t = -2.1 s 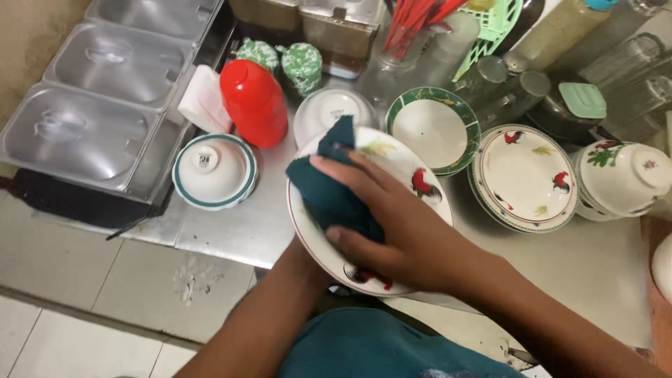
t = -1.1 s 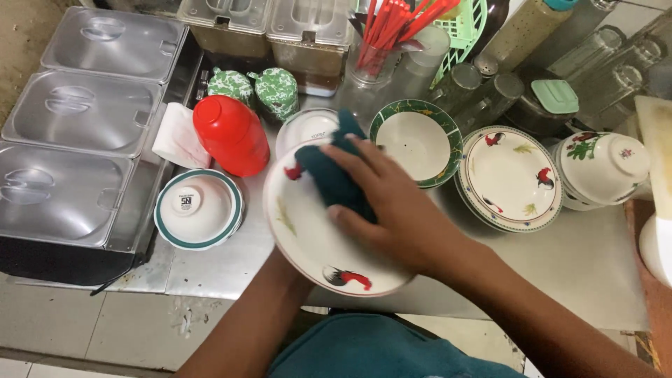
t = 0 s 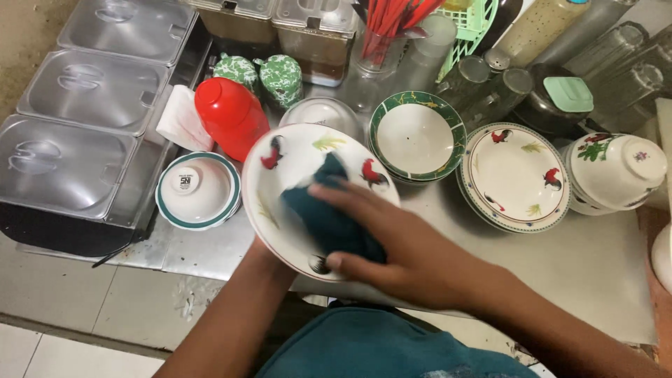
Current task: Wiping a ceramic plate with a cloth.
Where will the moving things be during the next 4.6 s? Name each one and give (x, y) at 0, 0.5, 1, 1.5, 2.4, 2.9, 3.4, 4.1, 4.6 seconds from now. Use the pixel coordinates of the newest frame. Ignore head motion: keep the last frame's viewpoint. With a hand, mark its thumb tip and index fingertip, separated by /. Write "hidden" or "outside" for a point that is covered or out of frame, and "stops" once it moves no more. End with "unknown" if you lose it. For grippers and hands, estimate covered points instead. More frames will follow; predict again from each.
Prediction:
white ceramic plate with rooster pattern: (320, 203) (335, 186) (357, 192) (346, 199) (371, 233) (368, 224) (388, 227) (385, 202) (396, 211)
dark teal cloth: (332, 215) (330, 200) (308, 157) (301, 131) (336, 234) (369, 244) (414, 248) (359, 229) (356, 249)
left hand: (312, 181)/(344, 166) (307, 149)/(350, 134) (321, 158)/(349, 142) (325, 178)/(340, 149) (323, 181)/(373, 167) (308, 178)/(381, 176) (341, 170)/(404, 155) (326, 151)/(384, 127) (337, 163)/(381, 143)
right hand: (334, 267)/(315, 188) (339, 253)/(319, 182) (308, 201)/(295, 132) (296, 173)/(287, 106) (339, 283)/(317, 201) (383, 249)/(360, 181) (402, 263)/(385, 211) (359, 249)/(344, 161) (356, 269)/(335, 178)

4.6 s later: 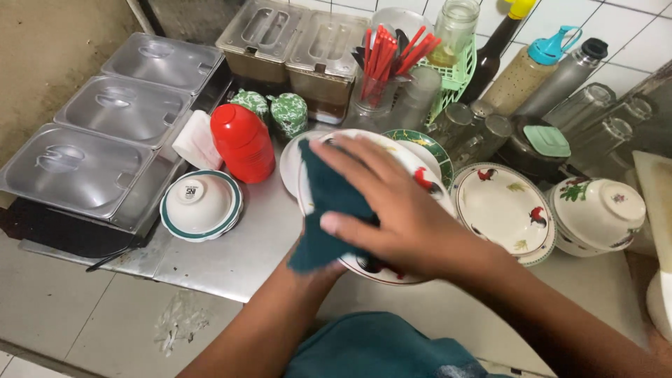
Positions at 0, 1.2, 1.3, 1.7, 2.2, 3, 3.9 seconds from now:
white ceramic plate with rooster pattern: (377, 207) (363, 202) (343, 194) (357, 198) (339, 193) (374, 190) (364, 212)
dark teal cloth: (332, 210) (361, 183) (367, 189) (371, 179) (374, 195) (368, 164) (374, 181)
left hand: (327, 159)/(366, 145) (316, 146)/(373, 140) (304, 144)/(362, 136) (314, 148)/(366, 139) (298, 148)/(353, 141) (331, 139)/(383, 135) (317, 162)/(367, 157)
right hand: (330, 227)/(320, 147) (351, 196)/(373, 135) (359, 210)/(367, 152) (365, 194)/(371, 137) (368, 217)/(364, 169) (361, 172)/(356, 127) (362, 196)/(371, 154)

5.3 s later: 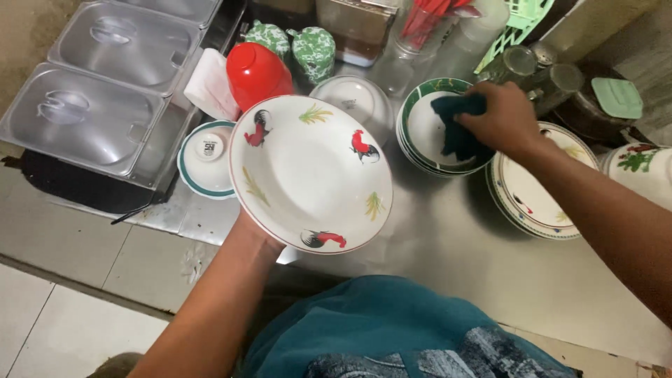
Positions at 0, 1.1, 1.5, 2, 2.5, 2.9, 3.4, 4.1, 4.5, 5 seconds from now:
white ceramic plate with rooster pattern: (311, 174) (297, 179) (299, 180) (296, 181) (297, 190) (287, 190) (286, 190) (283, 191) (319, 184) (397, 170)
dark teal cloth: (462, 124) (482, 112) (475, 132) (472, 136) (467, 147) (472, 138) (478, 139) (516, 117) (502, 106) (447, 181)
left hand: (265, 142)/(312, 133) (251, 137)/(298, 122) (249, 138)/(296, 122) (248, 138)/(296, 124) (245, 146)/(294, 130) (232, 152)/(280, 133) (221, 151)/(278, 134) (225, 152)/(275, 131) (270, 139)/(321, 125) (353, 103)/(429, 104)
right hand: (459, 119)/(472, 92) (476, 109)/(472, 91) (473, 128)/(454, 113) (473, 128)/(455, 121) (464, 137)/(453, 130) (473, 127)/(456, 127) (477, 133)/(459, 128) (503, 117)/(479, 125) (492, 100)/(466, 81) (433, 194)/(420, 147)

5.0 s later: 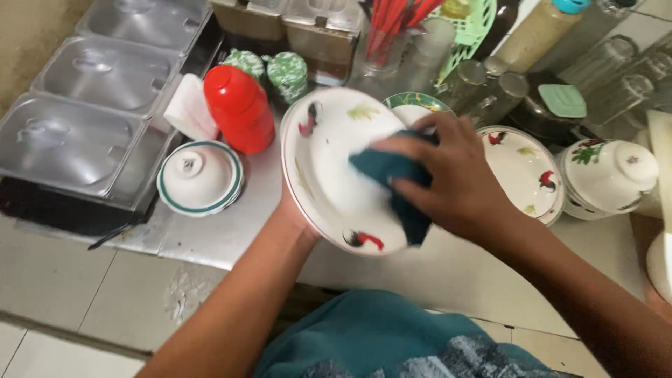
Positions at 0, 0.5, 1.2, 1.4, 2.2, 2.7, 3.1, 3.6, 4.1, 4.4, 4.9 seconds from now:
white ceramic plate with rooster pattern: (356, 171) (355, 162) (342, 141) (327, 116) (321, 142) (354, 163) (355, 177) (376, 198) (364, 195) (381, 214) (341, 194)
dark teal cloth: (402, 178) (424, 190) (445, 223) (492, 155) (501, 149) (363, 161) (369, 194) (382, 161) (344, 203) (336, 177) (335, 214)
left hand: (312, 114)/(378, 111) (333, 102)/(385, 97) (308, 79)/(359, 73) (294, 63)/(346, 55) (268, 100)/(327, 93) (316, 109)/(368, 106) (313, 124)/(367, 115) (330, 136)/(378, 127) (315, 150)/(364, 150) (328, 153)/(373, 146) (331, 174)/(354, 156)
right hand: (391, 192)/(374, 149) (416, 186)/(400, 148) (423, 195)/(401, 179) (479, 130)/(463, 108) (545, 87)/(452, 83) (406, 148)/(399, 94) (356, 196)/(344, 131) (358, 180)/(358, 118) (342, 218)/(327, 159) (332, 206)/(326, 129) (337, 245)/(316, 179)

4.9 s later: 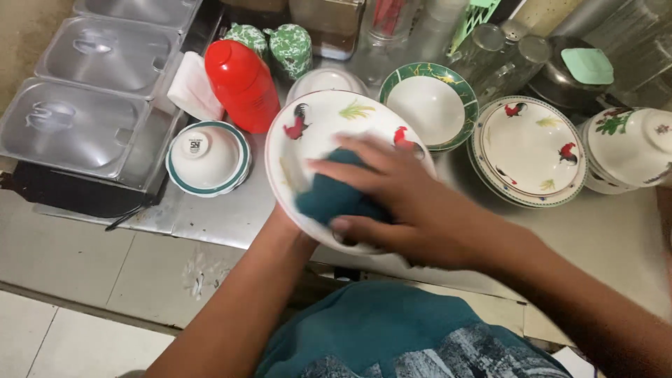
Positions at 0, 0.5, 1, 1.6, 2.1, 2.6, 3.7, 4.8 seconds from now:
white ceramic plate with rooster pattern: (350, 172) (361, 182) (387, 186) (340, 161) (346, 180) (365, 182) (345, 175) (387, 196)
dark teal cloth: (342, 194) (376, 154) (339, 131) (354, 189) (373, 169) (386, 137) (344, 178) (364, 126)
left hand: (339, 151)/(363, 131) (332, 134)/(370, 116) (338, 128)/(379, 112) (327, 133)/(363, 117) (334, 131)/(371, 113) (351, 120)/(389, 102) (336, 140)/(369, 122) (359, 139)/(381, 118)
right hand: (344, 227)/(321, 157) (354, 192)/(346, 120) (327, 161)/(327, 78) (353, 227)/(327, 155) (359, 213)/(348, 137) (364, 180)/(382, 96) (345, 218)/(329, 133) (348, 161)/(361, 78)

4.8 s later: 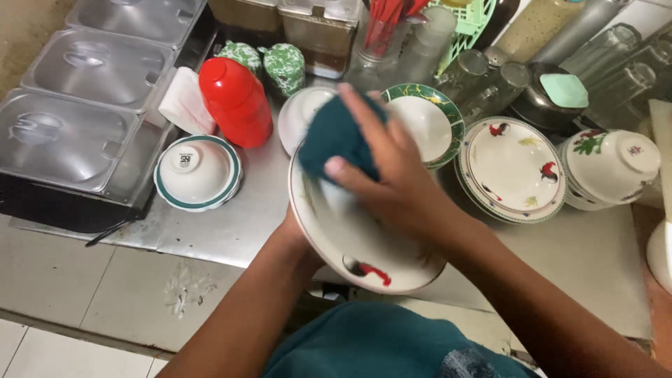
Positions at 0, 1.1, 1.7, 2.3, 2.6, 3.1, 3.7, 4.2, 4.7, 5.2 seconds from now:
white ceramic plate with rooster pattern: (369, 210) (359, 208) (362, 203) (339, 194) (356, 198) (397, 215) (381, 222) (380, 216) (387, 230) (392, 221)
dark teal cloth: (344, 142) (370, 155) (375, 145) (387, 155) (398, 157) (384, 159) (370, 161) (389, 151) (390, 163) (398, 154)
left hand: (340, 154)/(362, 133) (320, 141)/(362, 134) (296, 191)/(326, 186) (299, 130)/(349, 123) (297, 129)/(350, 122) (344, 152)/(388, 164) (316, 157)/(360, 148) (338, 159)/(377, 153) (317, 144)/(375, 137) (358, 148)/(404, 149)
right hand: (329, 176)/(340, 96) (349, 149)/(360, 103) (355, 156)/(357, 93) (365, 153)/(381, 103) (369, 155)/(384, 100) (369, 173)/(350, 114) (355, 175)/(333, 114) (374, 161)/(362, 98) (375, 169)/(361, 106) (386, 167)/(371, 101)

